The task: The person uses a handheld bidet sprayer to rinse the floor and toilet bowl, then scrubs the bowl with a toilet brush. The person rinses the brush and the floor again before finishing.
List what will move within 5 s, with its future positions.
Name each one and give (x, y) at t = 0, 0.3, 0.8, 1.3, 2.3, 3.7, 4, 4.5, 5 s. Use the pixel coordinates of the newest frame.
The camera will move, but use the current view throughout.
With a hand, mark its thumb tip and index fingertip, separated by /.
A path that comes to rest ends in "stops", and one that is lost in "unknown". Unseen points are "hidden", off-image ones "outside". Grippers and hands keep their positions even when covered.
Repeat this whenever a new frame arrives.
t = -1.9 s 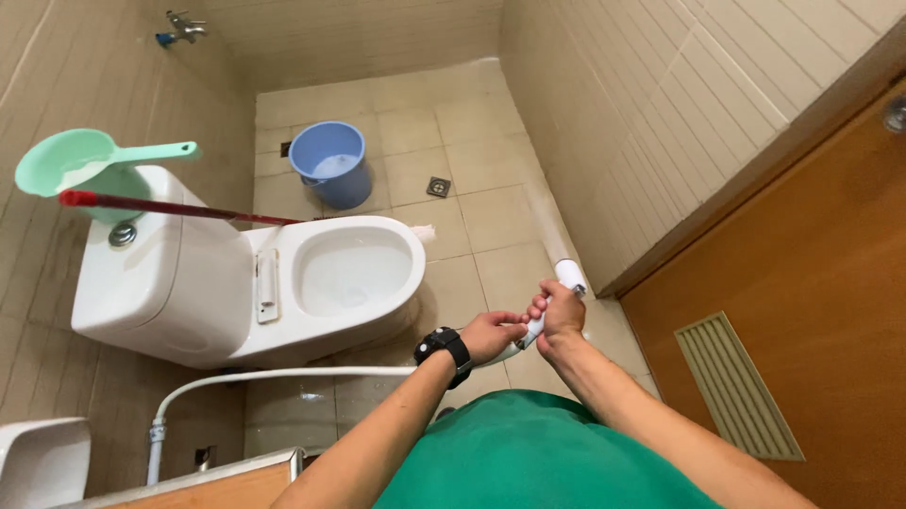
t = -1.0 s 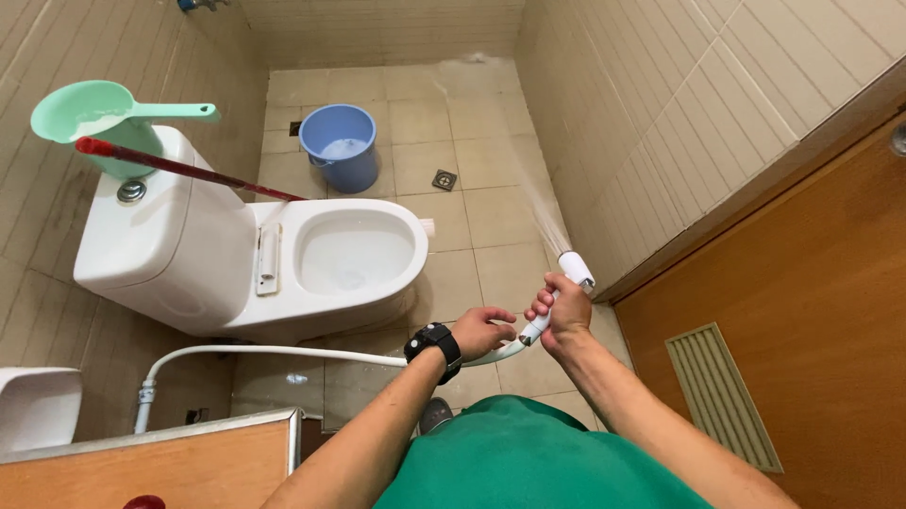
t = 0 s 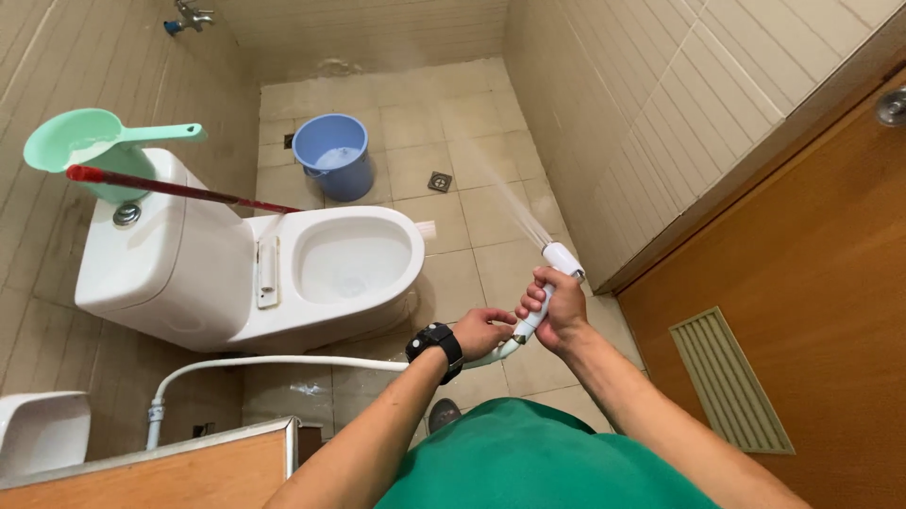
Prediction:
white handheld bidet sprayer: (552, 280) (538, 268) (521, 256) (499, 252) (530, 261) (485, 158) (466, 159) (470, 143) (454, 147)
left hand: (512, 334)/(517, 325) (507, 325)/(514, 319) (499, 318)/(509, 307) (492, 324)/(503, 308) (513, 330)/(522, 315) (468, 228)/(482, 207) (459, 233)/(471, 209) (457, 217)/(473, 196) (451, 223)/(462, 198)
right hand: (532, 271)/(542, 283) (519, 261)/(529, 272) (499, 249)/(509, 260) (472, 254)/(485, 260) (507, 259)/(517, 267) (459, 155)/(471, 155) (440, 157)/(452, 157) (443, 142)/(457, 141) (427, 148)/(439, 147)

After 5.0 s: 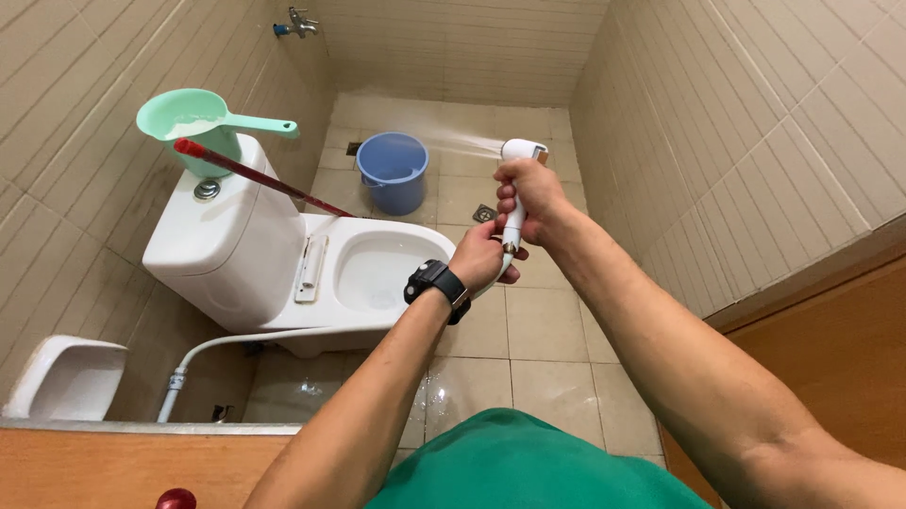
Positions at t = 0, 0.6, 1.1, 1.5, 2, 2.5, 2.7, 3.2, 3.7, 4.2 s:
white handheld bidet sprayer: (520, 180) (483, 236) (553, 292) (596, 358) (585, 355) (565, 386) (553, 380) (502, 399) (447, 410) (396, 383)
left hand: (501, 252)/(515, 229) (495, 300)/(497, 283) (522, 339)/(532, 332) (558, 378)/(566, 381) (549, 400)/(558, 385) (553, 433)/(540, 433) (551, 431)/(534, 430) (513, 432)/(493, 437) (470, 455)/(446, 439) (422, 433)/(403, 421)
right hand: (495, 179)/(507, 179) (456, 239)/(468, 238) (526, 286)/(534, 301) (573, 342)/(575, 355) (565, 343)/(565, 355) (549, 377)/(550, 382) (535, 373)/(539, 378) (486, 394)/(491, 392) (428, 414)/(439, 416) (381, 400)/(392, 398)

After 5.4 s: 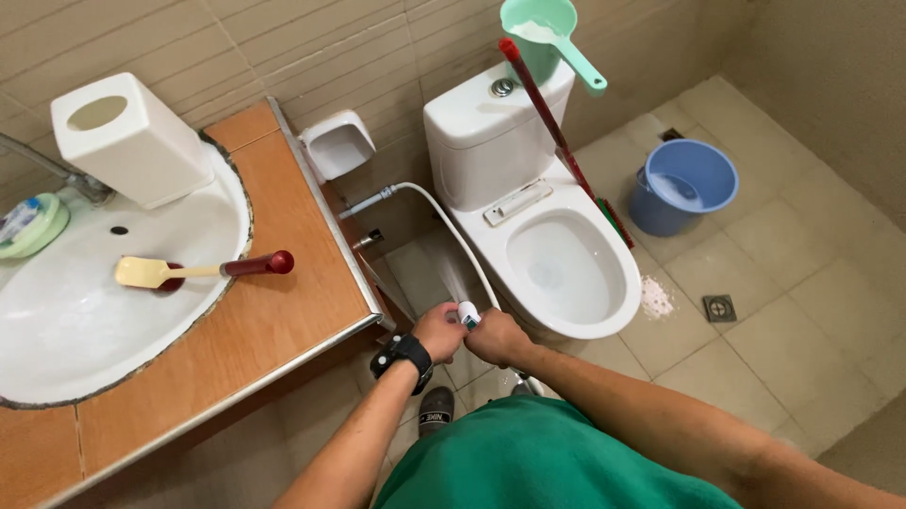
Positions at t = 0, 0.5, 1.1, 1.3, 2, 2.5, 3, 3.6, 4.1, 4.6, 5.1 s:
white handheld bidet sprayer: (474, 321) (472, 320) (484, 320) (496, 309) (482, 300) (646, 292) (735, 194) (705, 133) (682, 148) (708, 150) (700, 165)
left hand: (471, 333)/(462, 310) (458, 328)/(449, 308) (469, 318)/(456, 300) (467, 316)/(457, 300) (452, 314)/(443, 294) (491, 307)/(484, 289) (531, 285)/(521, 270) (543, 214)/(537, 210) (548, 189)/(543, 188) (566, 202)/(563, 201) (571, 216)/(568, 215)
right hand: (466, 334)/(478, 349) (464, 337)/(474, 346) (473, 336)/(482, 346) (482, 327)/(490, 331) (469, 318)/(478, 324) (631, 275)/(634, 283) (722, 179)/(729, 187) (688, 124)/(696, 129) (670, 138)/(675, 142) (691, 139)/(695, 149) (685, 155)/(692, 161)

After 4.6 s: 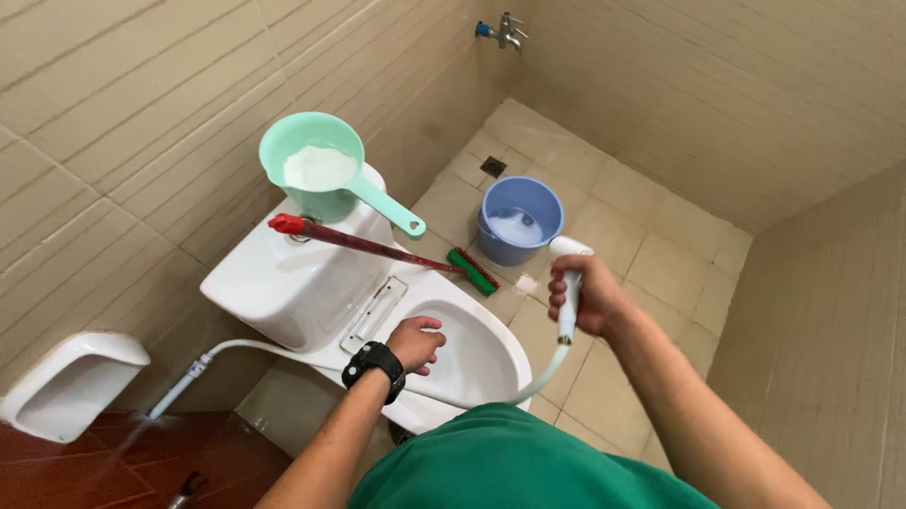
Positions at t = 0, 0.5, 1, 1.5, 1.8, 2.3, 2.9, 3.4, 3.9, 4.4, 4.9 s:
white handheld bidet sprayer: (571, 276) (567, 289) (574, 335) (550, 351) (489, 399) (348, 401) outside outside (459, 494) outside (417, 508)
red and cream toilet brush: outside outside outside outside outside outside outside outside (542, 423) (501, 361) (459, 411)
left hand: (441, 342)/(437, 330) (452, 356)/(447, 345) (506, 342)/(495, 331) (550, 346)/(535, 344) (492, 379)/(489, 394) (340, 387)/(365, 406) outside (363, 497)/(375, 499) (499, 500)/outside outside outside
right hand: (550, 267)/(557, 275) (549, 280)/(558, 286) (551, 335)/(560, 341) (525, 325)/(517, 363) (470, 373)/(486, 416) (337, 366)/(343, 369) outside outside (564, 496)/(553, 484) (466, 366)/(467, 365) (461, 427)/(463, 436)

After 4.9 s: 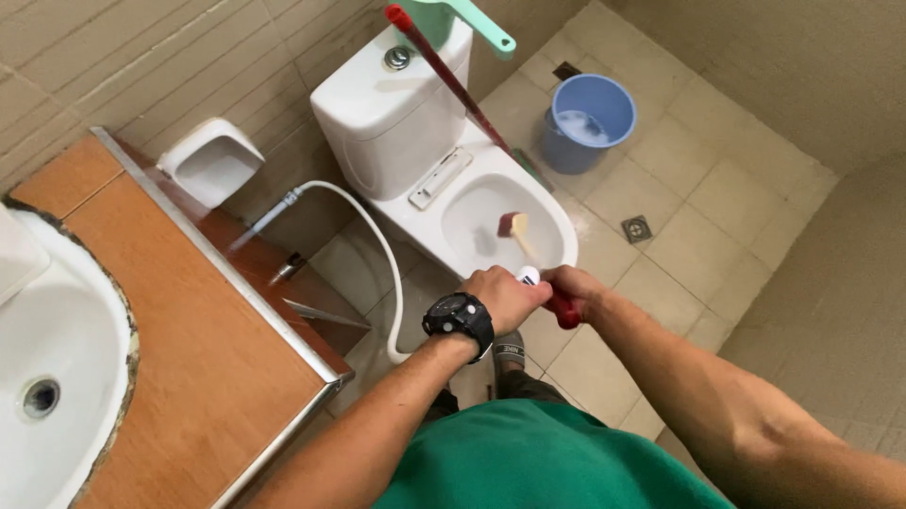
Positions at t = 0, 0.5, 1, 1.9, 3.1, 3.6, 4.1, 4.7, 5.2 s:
white handheld bidet sprayer: (522, 281) (509, 275) (540, 303) (544, 264) (551, 243) (542, 235) (560, 201) (544, 202) (546, 206)
red and cream toilet brush: (535, 263) (547, 270) (602, 278) (542, 251) (538, 259) (529, 241) (557, 251) (522, 241) (549, 239)
left hand: (557, 287)/(512, 297) (541, 279)/(502, 290) (571, 304)/(533, 311) (574, 261)/(546, 281) (578, 240)/(553, 255) (566, 233)/(544, 248) (592, 197)/(563, 217) (568, 203)/(557, 225) (565, 208)/(552, 228)
right hand: (538, 272)/(539, 280) (549, 288)/(549, 288) (612, 303)/(618, 312) (548, 255)/(561, 264) (551, 271)/(552, 276) (539, 254)/(546, 257) (570, 258)/(574, 263) (535, 254)/(532, 257) (557, 246)/(564, 258)

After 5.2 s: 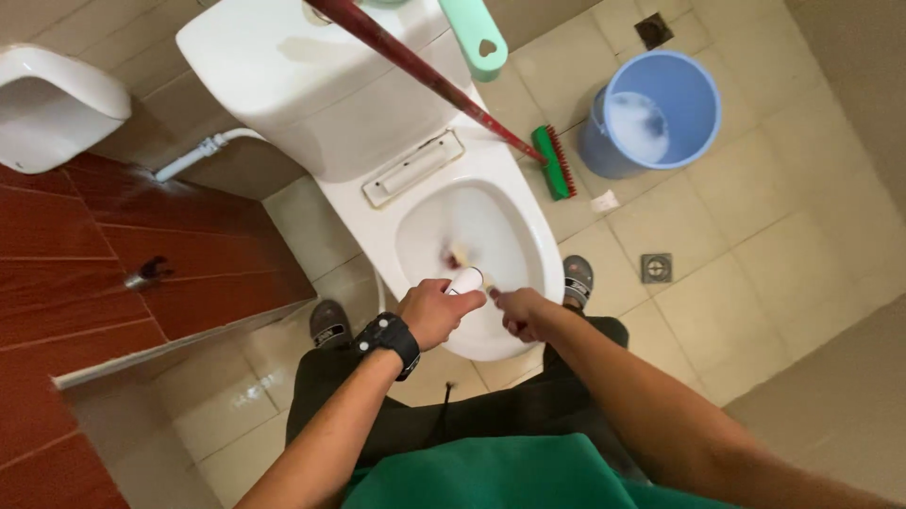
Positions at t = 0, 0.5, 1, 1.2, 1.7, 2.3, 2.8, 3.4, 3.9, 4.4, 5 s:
red and cream toilet brush: (490, 288) (481, 273) (479, 279) (490, 299) (498, 294) (485, 259) (500, 290) (470, 270) (508, 271) (496, 290) (486, 292)
left hand: (480, 301)/(461, 314) (494, 304)/(466, 312) (482, 309)/(457, 319) (485, 312)/(456, 321) (496, 311)/(467, 323) (491, 314)/(468, 322) (487, 314)/(463, 321) (488, 318)/(461, 329) (484, 318)/(460, 326) (493, 310)/(469, 319) (481, 308)/(458, 321)
right hand: (496, 300)/(504, 312) (488, 301)/(490, 300) (491, 300)/(490, 301) (513, 321)/(515, 322) (504, 313)/(506, 300) (489, 265)/(500, 264) (525, 314)/(518, 303) (489, 300)/(476, 285) (530, 289)/(528, 282) (502, 318)/(503, 314) (485, 298)/(489, 315)

